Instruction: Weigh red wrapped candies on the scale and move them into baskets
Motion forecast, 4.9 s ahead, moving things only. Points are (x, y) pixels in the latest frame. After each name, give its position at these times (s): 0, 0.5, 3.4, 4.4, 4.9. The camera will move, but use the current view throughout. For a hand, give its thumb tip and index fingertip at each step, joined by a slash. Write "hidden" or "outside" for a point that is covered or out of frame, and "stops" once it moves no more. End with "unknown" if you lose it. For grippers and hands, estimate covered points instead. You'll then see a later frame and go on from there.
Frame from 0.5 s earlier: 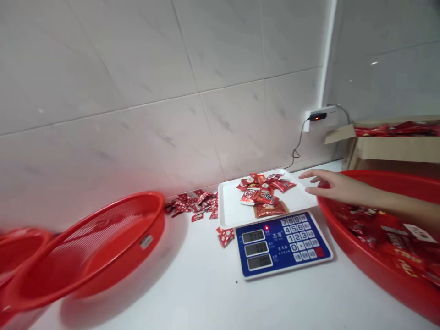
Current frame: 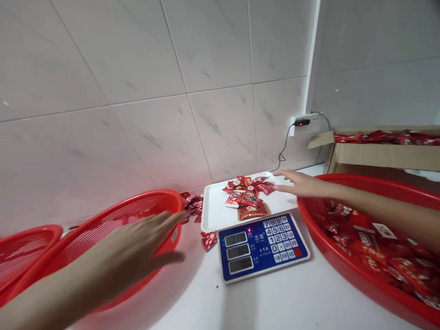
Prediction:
pile of red wrapped candies: (247, 196) (249, 194) hidden (114, 265) (114, 265)
batch of red wrapped candies: hidden hidden (339, 229) (241, 195) (241, 195)
right hand: (271, 185)/(269, 175) (257, 216)/(246, 178) (353, 248)/(329, 241) (259, 161)/(257, 157) unknown

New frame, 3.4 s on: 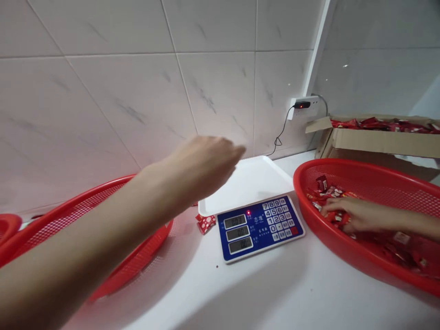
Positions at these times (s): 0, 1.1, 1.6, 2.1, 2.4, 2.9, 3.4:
batch of red wrapped candies: (335, 211) (244, 179) stops
handful of red wrapped candies: hidden hidden hidden (343, 218) (305, 146) (268, 143) (273, 163)
right hand: (346, 227)/(324, 222) (259, 146)/(257, 141) unknown

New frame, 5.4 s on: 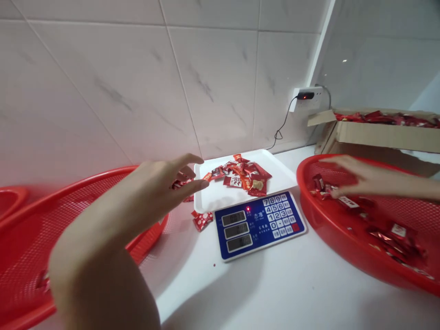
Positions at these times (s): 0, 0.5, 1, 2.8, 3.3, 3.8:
small handful of red wrapped candies: hidden hidden hidden hidden (322, 198) (244, 166)
left hand: (206, 181)/(201, 168) (209, 182)/(203, 170) (208, 183)/(203, 168) (207, 183)/(203, 168) (210, 184)/(206, 170) (218, 187)/(213, 174)
right hand: (320, 190)/(314, 164) (339, 226)/(344, 233) (251, 160)/(249, 146) (325, 199)/(319, 178) (320, 204)/(314, 201) (242, 178)/(239, 169)

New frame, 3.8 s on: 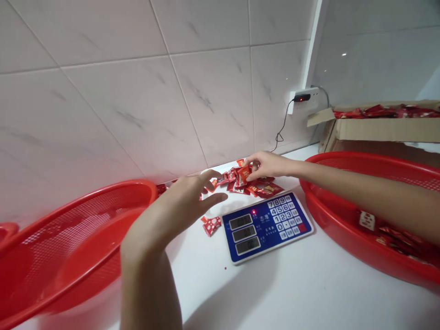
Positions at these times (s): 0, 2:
left hand: (224, 192)/(219, 180) (235, 197)/(223, 169)
right hand: (246, 181)/(243, 173) (267, 189)/(264, 169)

